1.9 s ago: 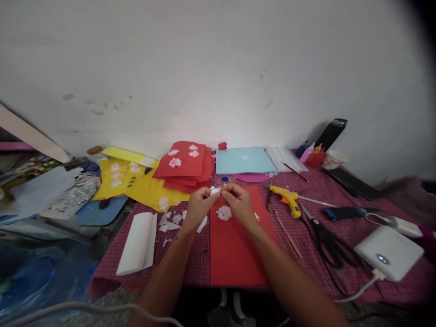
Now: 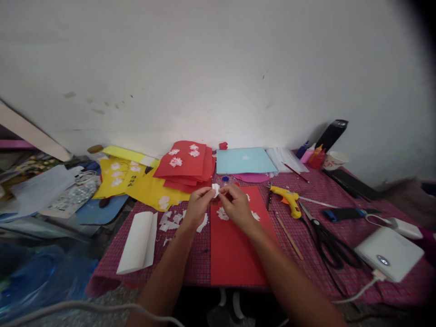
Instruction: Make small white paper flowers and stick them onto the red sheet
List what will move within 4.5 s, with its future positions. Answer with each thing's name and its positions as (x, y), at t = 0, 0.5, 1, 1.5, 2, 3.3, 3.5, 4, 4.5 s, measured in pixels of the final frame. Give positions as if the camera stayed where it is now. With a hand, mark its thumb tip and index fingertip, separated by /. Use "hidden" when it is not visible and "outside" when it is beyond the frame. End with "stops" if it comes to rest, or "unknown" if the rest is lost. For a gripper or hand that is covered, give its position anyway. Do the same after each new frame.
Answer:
left hand: (216, 191)/(218, 193) (217, 192)/(219, 194) (220, 196)/(222, 193) (219, 194)/(220, 197) (218, 193)/(215, 184) (219, 193)/(217, 198) (219, 192)/(216, 199) (219, 192)/(215, 199) (217, 190)/(220, 193)

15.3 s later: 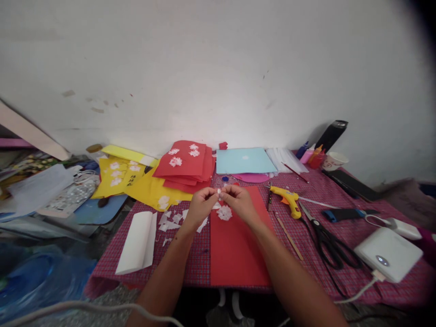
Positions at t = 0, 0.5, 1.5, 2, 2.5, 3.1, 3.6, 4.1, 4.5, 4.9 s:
small white paper piece: (219, 191) (219, 189) (209, 186) (219, 191) stops
left hand: (219, 194)/(218, 198) (214, 193)/(212, 196) (207, 188)/(205, 191) (217, 193)/(218, 194) (216, 192)/(215, 195) (215, 190)/(216, 193) (216, 191)/(216, 195) (217, 191)/(214, 197) (216, 189)/(215, 196) (217, 192)/(219, 195)
right hand: (221, 194)/(223, 197) (228, 189)/(230, 193) (223, 189)/(220, 192) (222, 190)/(225, 198) (222, 190)/(224, 198) (221, 190)/(224, 198) (223, 189)/(223, 197) (223, 192)/(222, 195) stops

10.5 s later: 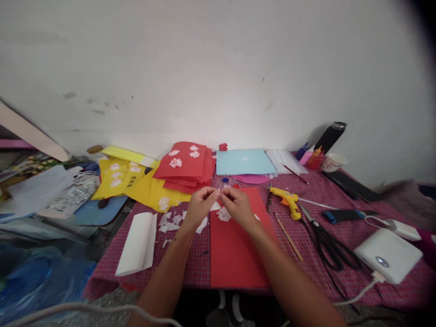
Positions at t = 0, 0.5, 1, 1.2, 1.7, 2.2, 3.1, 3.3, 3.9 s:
small white paper piece: (219, 191) (218, 193) (219, 193) (219, 193) (219, 192) (221, 190) (217, 193) (217, 192) (209, 188)
left hand: (217, 192)/(219, 194) (216, 191)/(218, 194) (217, 192)/(217, 196) (217, 192)/(218, 196) (217, 192)/(218, 196) (215, 191)/(216, 196) (217, 194)/(215, 197) (216, 193)/(214, 197) (208, 187)/(205, 191)
right hand: (220, 194)/(220, 199) (220, 194)/(222, 199) (222, 194)/(223, 199) (222, 194)/(223, 198) (222, 192)/(225, 197) (226, 192)/(229, 196) (223, 194)/(225, 198) (225, 192)/(227, 196) (230, 187)/(232, 192)

